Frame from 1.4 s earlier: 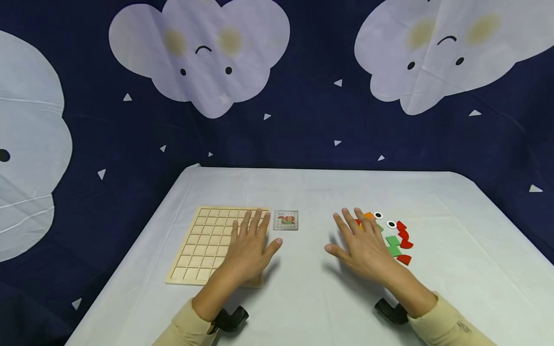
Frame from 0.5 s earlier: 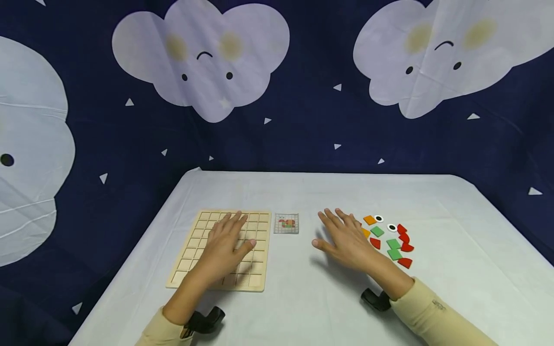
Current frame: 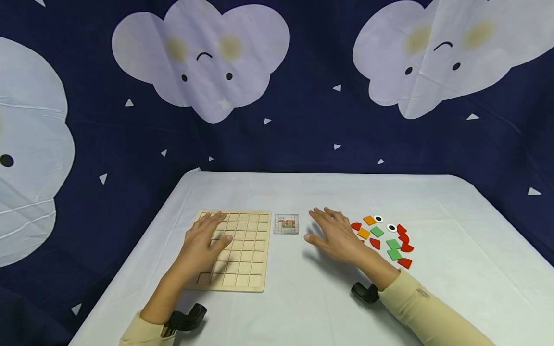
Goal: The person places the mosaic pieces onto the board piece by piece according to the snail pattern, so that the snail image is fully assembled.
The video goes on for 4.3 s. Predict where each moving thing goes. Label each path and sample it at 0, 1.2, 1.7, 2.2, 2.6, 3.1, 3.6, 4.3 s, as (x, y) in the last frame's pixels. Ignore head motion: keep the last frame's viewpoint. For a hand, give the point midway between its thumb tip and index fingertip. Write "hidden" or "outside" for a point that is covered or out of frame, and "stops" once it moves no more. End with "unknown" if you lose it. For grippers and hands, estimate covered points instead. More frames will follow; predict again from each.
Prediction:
wooden grid board: (221, 249) (221, 249) (221, 249) (221, 249) (222, 249) (222, 249) (243, 249) (287, 252)
snail pattern card: (287, 224) (287, 224) (287, 224) (286, 224) (287, 224) (288, 224) (306, 226) (344, 228)
left hand: (229, 226) (197, 231) (190, 238) (190, 243) (188, 245) (188, 245) (206, 247) (247, 251)
right hand: (308, 224) (295, 221) (292, 220) (289, 222) (290, 226) (291, 226) (310, 227) (349, 228)

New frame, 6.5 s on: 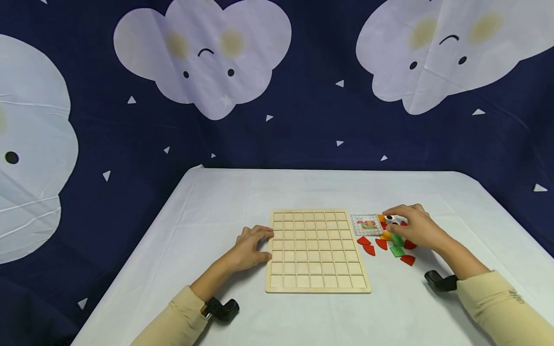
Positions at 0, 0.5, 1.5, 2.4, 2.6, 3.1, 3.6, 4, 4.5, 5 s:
red quarter-circle piece: (407, 235) (407, 235) (407, 235) (405, 232) (393, 229) (350, 228) (335, 231) stops
right hand: (387, 222) (415, 234) (409, 238) (405, 234) (393, 230) (350, 230) (335, 232) stops

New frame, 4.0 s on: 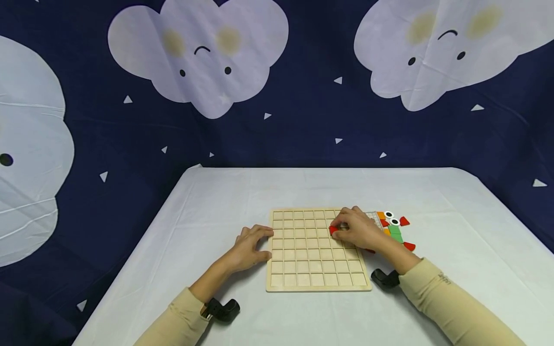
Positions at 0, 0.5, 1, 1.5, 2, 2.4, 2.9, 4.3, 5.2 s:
red quarter-circle piece: (381, 242) (381, 242) (381, 242) (381, 242) (381, 242) (380, 240) (374, 239) (339, 240) (336, 241)
right hand: (332, 233) (332, 233) (333, 232) (369, 228) (392, 246) (386, 245) (376, 242) (337, 242) (336, 244)

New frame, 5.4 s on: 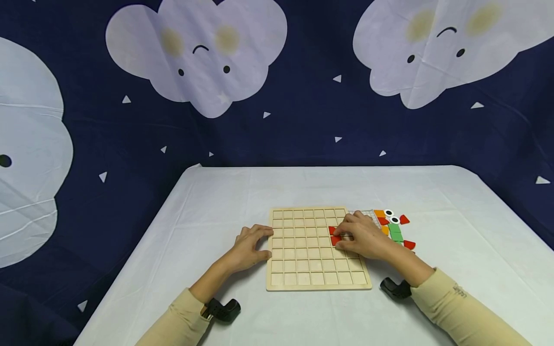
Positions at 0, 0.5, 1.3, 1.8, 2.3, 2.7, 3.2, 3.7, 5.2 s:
orange square piece: (385, 230) (385, 230) (385, 230) (383, 231) (384, 230) (389, 222) (364, 218) (331, 222) (323, 231)
right hand: (336, 242) (356, 229) (394, 232) (386, 231) (387, 231) (393, 225) (368, 221) (333, 224) (324, 233)

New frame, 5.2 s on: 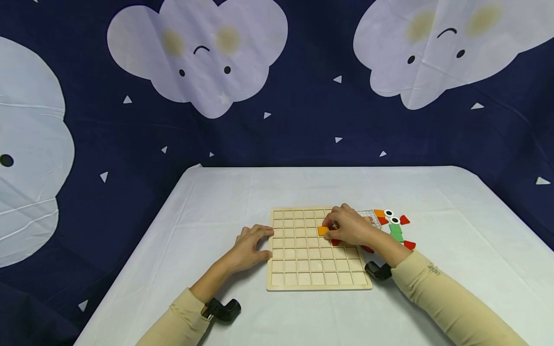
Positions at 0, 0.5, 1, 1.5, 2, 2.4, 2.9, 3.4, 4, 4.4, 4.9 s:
orange square piece: (379, 213) (379, 213) (379, 213) (379, 213) (380, 213) (381, 213) (382, 211) (371, 211) (338, 233) (326, 239) (326, 240)
right hand: (324, 233) (326, 230) (359, 213) (383, 211) (383, 215) (384, 215) (386, 213) (376, 213) (342, 236) (329, 241) (327, 243)

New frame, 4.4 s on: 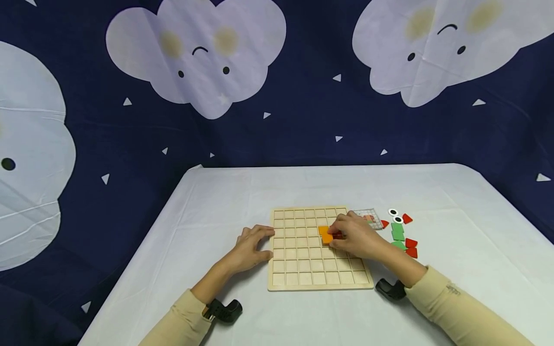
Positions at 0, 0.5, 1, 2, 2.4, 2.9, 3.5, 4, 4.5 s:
red quarter-circle piece: (408, 219) (408, 219) (408, 219) hidden hidden (407, 218) (407, 220) (410, 219) (385, 212)
right hand: (330, 241) (328, 242) (328, 243) (361, 218) (398, 212) (405, 219) (410, 221) (412, 220) (388, 214)

